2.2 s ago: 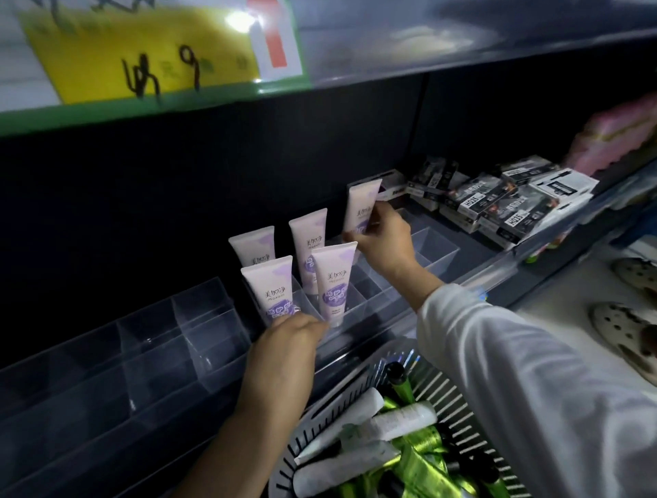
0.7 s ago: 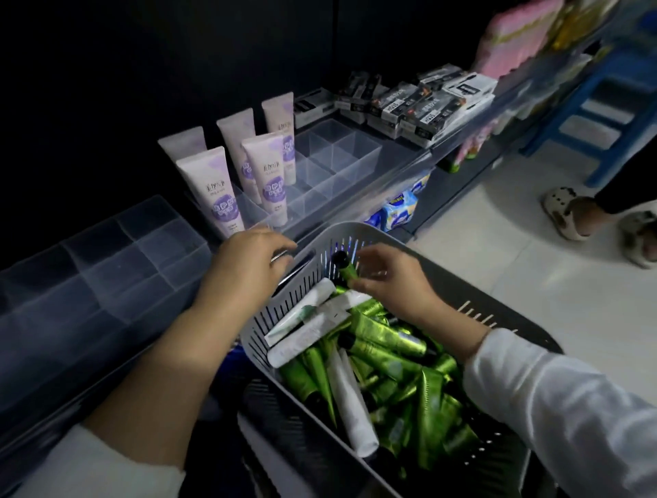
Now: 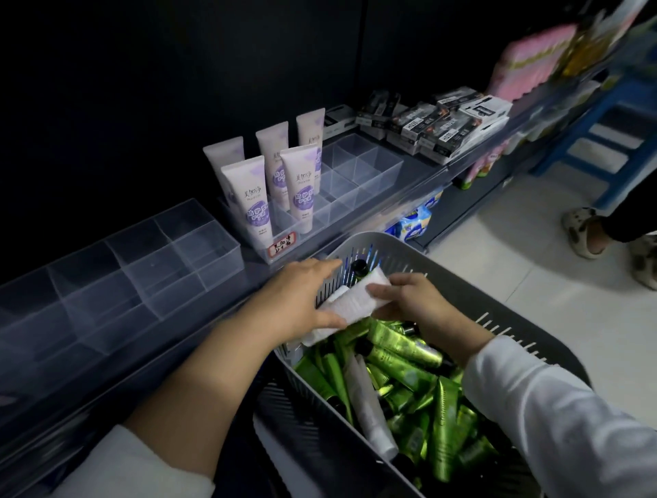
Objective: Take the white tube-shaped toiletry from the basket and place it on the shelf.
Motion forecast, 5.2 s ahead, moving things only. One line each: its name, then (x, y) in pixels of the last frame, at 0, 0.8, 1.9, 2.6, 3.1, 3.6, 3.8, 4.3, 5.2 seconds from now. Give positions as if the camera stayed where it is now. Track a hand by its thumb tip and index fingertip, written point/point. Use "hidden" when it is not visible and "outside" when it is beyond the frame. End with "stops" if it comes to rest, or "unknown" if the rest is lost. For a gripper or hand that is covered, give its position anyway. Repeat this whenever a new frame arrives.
white tube with green label: (354, 302) (373, 143) (332, 169) stops
white tube with green label: (369, 406) (369, 406) (369, 406) (369, 410) (373, 404) (385, 327) (384, 317) (373, 273) (354, 110)
left hand: (348, 322)/(343, 254) (282, 236)/(287, 217) (268, 231)/(279, 225) (326, 255)/(332, 241) (324, 266)/(328, 252) (364, 277)/(354, 245) (370, 261)/(362, 240) (387, 237)/(374, 230) (329, 213)/(335, 203)
right hand: (367, 291)/(368, 294) (348, 152)/(369, 152) (316, 182)/(332, 166) (350, 388)/(368, 375) (362, 393)/(366, 384) (388, 322)/(363, 307) (382, 321)/(352, 301) (376, 271)/(368, 258) (357, 107)/(350, 102)

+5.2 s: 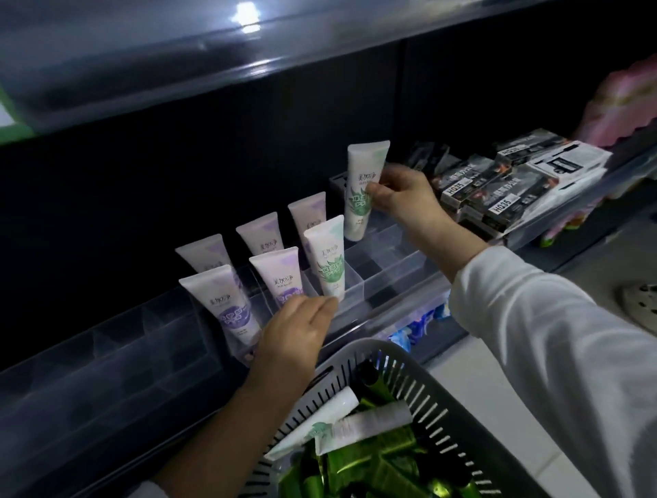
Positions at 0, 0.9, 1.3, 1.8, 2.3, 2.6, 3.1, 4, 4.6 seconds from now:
white tube with green label: (362, 190) (347, 216) (344, 211) stops
white tube with green label: outside outside outside outside outside outside (354, 445) (427, 310) (418, 165)
left hand: (313, 324)/(331, 302) (319, 325)/(332, 308) (343, 341)/(334, 319) (308, 465)/(305, 443) (302, 479)/(305, 459) (303, 479)/(306, 459) (310, 487)/(338, 476) (369, 347)/(359, 309) (364, 281)/(383, 270)
right hand: (368, 185)/(362, 178) (353, 217)/(348, 207) (401, 240)/(395, 228) outside/(365, 487) outside outside (390, 417)/(383, 415) (425, 325)/(414, 311) (417, 176)/(417, 165)

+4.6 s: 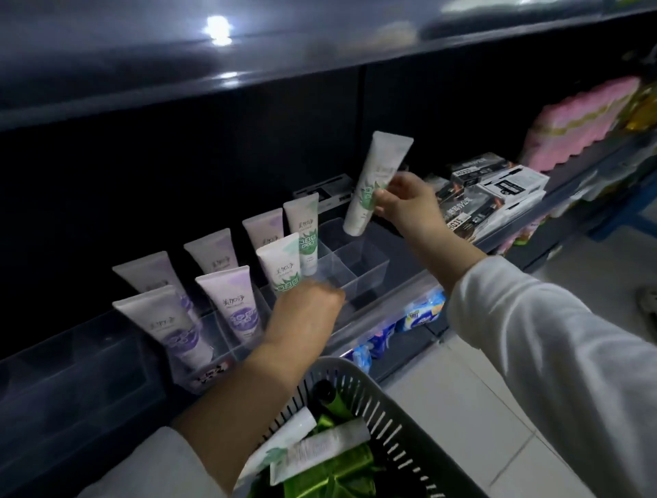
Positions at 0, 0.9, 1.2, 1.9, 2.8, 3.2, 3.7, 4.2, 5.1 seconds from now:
white tube with green label: (375, 183) (342, 215) (337, 215) (329, 212) stops
white tube with green label: (319, 450) (319, 450) (319, 450) (319, 450) (302, 457) (302, 488) outside (336, 345) (324, 257)
left hand: (320, 299)/(340, 286) (311, 338)/(330, 326) (312, 341)/(329, 327) (301, 379)/(316, 332) (211, 464)/(223, 418) (212, 465)/(222, 418) (225, 486)/(224, 433) (234, 432)/(242, 384) (218, 387)/(237, 363)
right hand: (374, 193)/(373, 182) (346, 225)/(341, 212) (344, 224)/(337, 212) (370, 317)/(363, 287) (326, 468)/(316, 429) (313, 492)/(316, 458) (305, 493)/(301, 488) (308, 356)/(316, 346) (303, 267)/(322, 257)

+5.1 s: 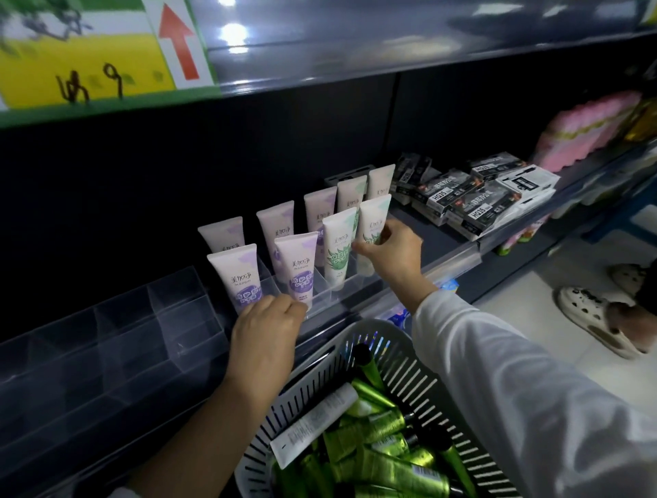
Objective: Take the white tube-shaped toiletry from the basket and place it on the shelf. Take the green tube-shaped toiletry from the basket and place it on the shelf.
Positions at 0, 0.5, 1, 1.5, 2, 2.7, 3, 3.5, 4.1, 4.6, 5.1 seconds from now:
white tube with green label: (314, 424) (314, 424) (314, 424) (308, 425) (322, 427) (352, 372) (372, 331) (454, 211) (399, 218) (401, 219) (402, 223)
left hand: (279, 340)/(297, 319) (279, 339)/(300, 319) (277, 389)/(289, 366) (270, 388)/(283, 367) (270, 387)/(283, 367) (342, 367)/(335, 346) (375, 330)/(364, 307) (327, 306)/(340, 291) (312, 320)/(333, 302) (314, 315)/(332, 298) (328, 352)/(343, 318)
right hand: (352, 241)/(367, 233) (353, 247)/(371, 233) (342, 361)/(352, 335) (334, 430)/(318, 405) (344, 433)/(331, 414) (373, 402)/(361, 387) (374, 377)/(383, 334) (437, 220)/(455, 212) (387, 231)/(402, 220) (386, 237)/(405, 218) (434, 319)/(444, 283)

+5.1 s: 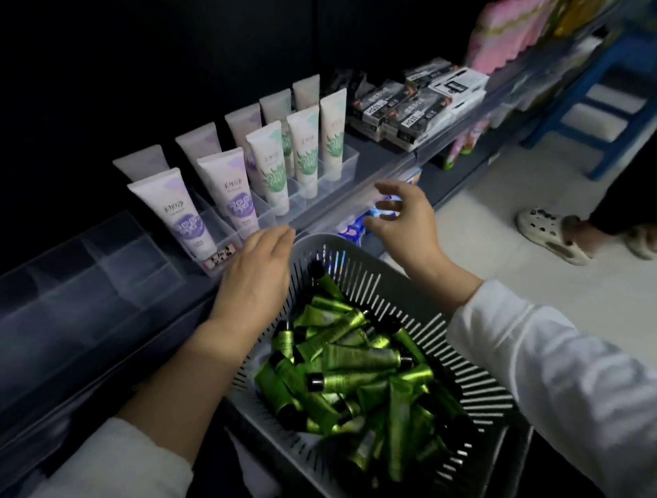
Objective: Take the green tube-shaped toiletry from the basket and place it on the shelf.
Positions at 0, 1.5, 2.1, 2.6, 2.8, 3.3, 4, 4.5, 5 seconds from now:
green tube with black cap: hidden (343, 330) (290, 337) (276, 325) (255, 312) (163, 287) outside outside outside
green tube with black cap: (351, 382) (351, 382) (351, 382) (345, 367) (351, 355) (327, 311) (65, 431) outside outside
left hand: (277, 266)/(285, 233) (297, 337)/(287, 324) (290, 331)/(265, 358) (275, 316)/(254, 338) (260, 308)/(244, 332) (167, 281)/(172, 282) (4, 380)/outside outside outside
right hand: (367, 218)/(373, 185) (348, 348)/(346, 341) (303, 351)/(303, 334) (327, 385)/(324, 359) (336, 338)/(344, 318) (358, 280)/(357, 284) (157, 404)/(151, 406) outside (18, 213)/(44, 188)

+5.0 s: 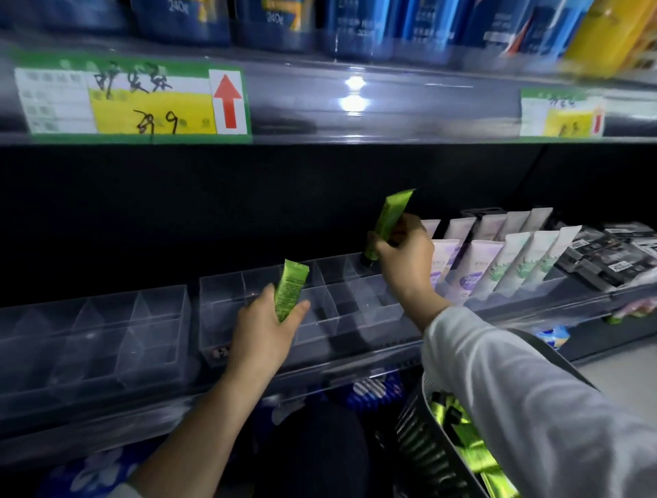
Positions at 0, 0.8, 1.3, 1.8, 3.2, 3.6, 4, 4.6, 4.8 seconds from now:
green tube with black cap: (288, 293) (286, 294) (283, 292) (266, 300) (338, 265) (344, 248) (335, 248) stops
green tube with black cap: (387, 226) (370, 243) (372, 247) (372, 241) stops
left hand: (306, 297)/(289, 306) (301, 300)/(287, 308) (300, 297)/(287, 305) (269, 267)/(282, 273) (313, 311)/(300, 280) (291, 323)/(290, 328) (292, 324)/(292, 331) (289, 327)/(289, 332) (283, 328)/(287, 329)
right hand: (370, 233)/(386, 224) (358, 256)/(376, 249) (360, 259)/(380, 250) (345, 279)/(364, 258) (325, 258)/(335, 274) (334, 252)/(349, 249) (326, 257)/(342, 258) (330, 266)/(344, 258) (355, 302)/(362, 277)

